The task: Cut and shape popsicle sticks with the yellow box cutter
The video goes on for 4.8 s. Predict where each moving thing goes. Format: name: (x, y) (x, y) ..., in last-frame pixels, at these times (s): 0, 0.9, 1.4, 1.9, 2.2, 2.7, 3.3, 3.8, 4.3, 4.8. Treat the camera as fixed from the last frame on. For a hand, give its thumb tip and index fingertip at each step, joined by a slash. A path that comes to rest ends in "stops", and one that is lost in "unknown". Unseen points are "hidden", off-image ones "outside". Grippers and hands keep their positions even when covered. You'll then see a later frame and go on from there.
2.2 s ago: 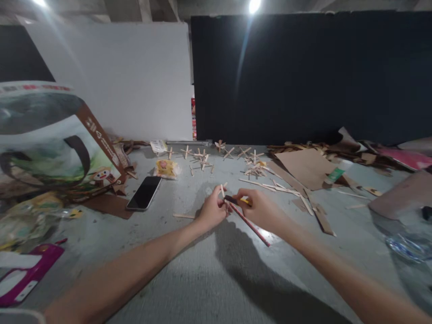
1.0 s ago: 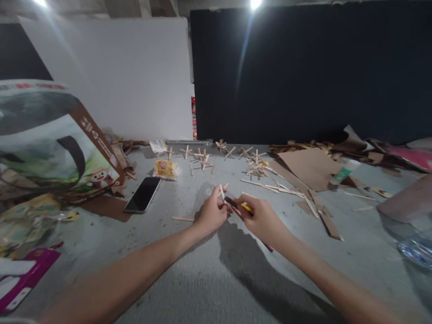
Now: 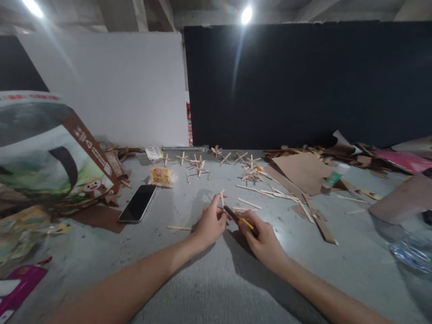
yellow box cutter: (242, 221) (245, 218) (244, 218) (243, 219) (244, 219) (244, 219) (246, 220) (247, 223) (249, 225) (257, 216)
wooden popsicle stick: (222, 201) (225, 198) (223, 202) (221, 204) (220, 203) (220, 203) (220, 205) (220, 204) (217, 203) (214, 196)
left hand: (226, 214)/(228, 198) (230, 213)/(224, 187) (223, 212)/(226, 190) (221, 211)/(226, 197) (224, 210)/(223, 199) (226, 210)/(223, 202) (224, 211)/(223, 203) (229, 208)/(221, 203) (227, 201)/(215, 201) (229, 199)/(213, 195)
right hand: (239, 222)/(233, 221) (243, 217)/(236, 216) (242, 219)/(235, 216) (243, 221)/(233, 215) (244, 221)/(232, 215) (244, 222)/(230, 212) (246, 223)/(232, 214) (251, 224)/(236, 214) (255, 230)/(238, 213) (258, 222)/(248, 211)

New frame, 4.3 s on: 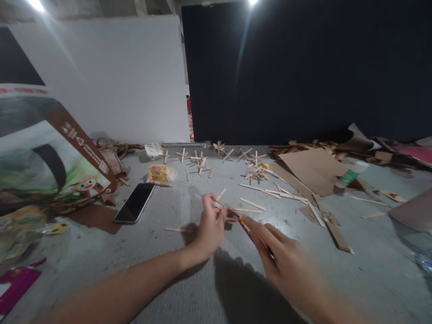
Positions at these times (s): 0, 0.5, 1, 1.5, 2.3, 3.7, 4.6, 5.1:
yellow box cutter: (251, 231) (261, 222) (262, 221) (261, 216) (259, 216) (260, 233) (258, 233) (246, 228)
red pencil: (247, 232) (253, 233) (252, 231) (255, 237) (257, 240) (281, 235) stops
wooden popsicle stick: (217, 204) (214, 198) (223, 198) (228, 205) (236, 216) (242, 235) (245, 236) (239, 233)
left hand: (228, 203)/(215, 202) (230, 201)/(213, 196) (234, 205)/(222, 205) (248, 225)/(242, 227) (239, 208)/(235, 221) (237, 227)/(232, 227) (238, 228)/(232, 227) (224, 212)/(227, 207)
right hand: (258, 237)/(240, 217) (262, 229)/(251, 215) (262, 226)/(253, 215) (254, 219)/(254, 216) (252, 220)/(248, 215) (262, 235)/(260, 238) (263, 238)/(254, 243) (254, 235)/(265, 244)

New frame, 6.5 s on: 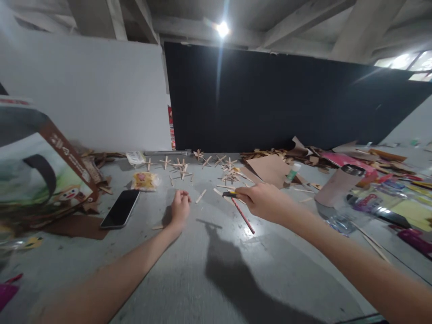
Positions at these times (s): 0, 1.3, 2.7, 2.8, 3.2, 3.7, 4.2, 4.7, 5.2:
yellow box cutter: (232, 194) (220, 212) (223, 212) (223, 211) (220, 212) (215, 209) (217, 212) (212, 210) (214, 203)
wooden popsicle stick: (221, 194) (203, 198) (205, 197) (207, 197) (204, 197) (201, 197) stops
left hand: (186, 197)/(187, 195) (208, 208)/(207, 192) (211, 211)/(210, 196) (212, 212)/(213, 198) (210, 213)/(210, 200) stops
right hand: (240, 196)/(238, 200) (220, 216)/(211, 202) (220, 214)/(212, 206) (222, 214)/(213, 206) (218, 214)/(209, 207) (214, 211)/(206, 206) (215, 212)/(207, 206) (214, 210)/(204, 204) (213, 206)/(204, 204)

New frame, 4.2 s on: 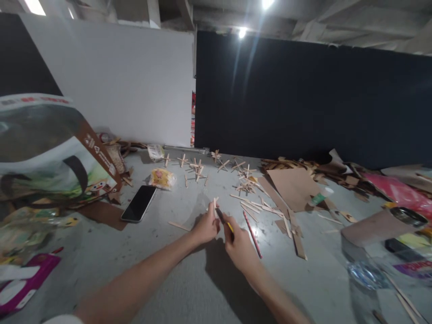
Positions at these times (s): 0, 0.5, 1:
yellow box cutter: (227, 225) (223, 221) (227, 214)

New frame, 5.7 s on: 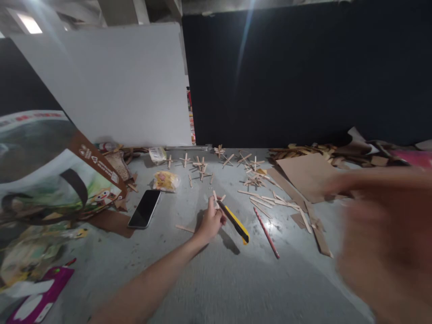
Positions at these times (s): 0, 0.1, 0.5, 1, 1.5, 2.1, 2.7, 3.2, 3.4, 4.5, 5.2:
yellow box cutter: (234, 222) (234, 221) (234, 216) (243, 215) (237, 210) (233, 209) (233, 208) (234, 208) (230, 211) (235, 220) (240, 218)

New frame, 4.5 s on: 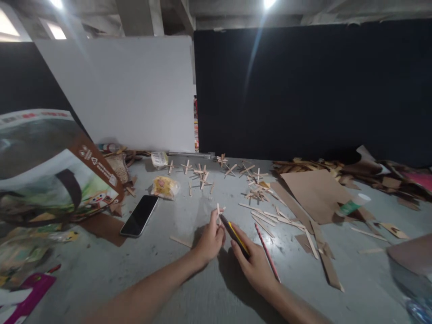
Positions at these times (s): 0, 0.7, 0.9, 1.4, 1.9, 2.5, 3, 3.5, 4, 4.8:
left hand: (224, 225)/(225, 211) (226, 221)/(227, 210) (226, 221)/(225, 211) (225, 215)/(225, 229) (222, 214)/(223, 231) (220, 212)/(221, 225) (221, 213)/(221, 224) (221, 213)/(222, 225) (221, 213)/(222, 225) (218, 215)/(220, 224)
right hand: (231, 241)/(225, 223) (235, 236)/(227, 231) (235, 236)/(228, 232) (236, 235)/(229, 237) (233, 236)/(229, 239) (234, 235)/(232, 245) (236, 235)/(236, 245) (240, 232)/(241, 247) (238, 233)/(240, 246) (233, 236)/(230, 240)

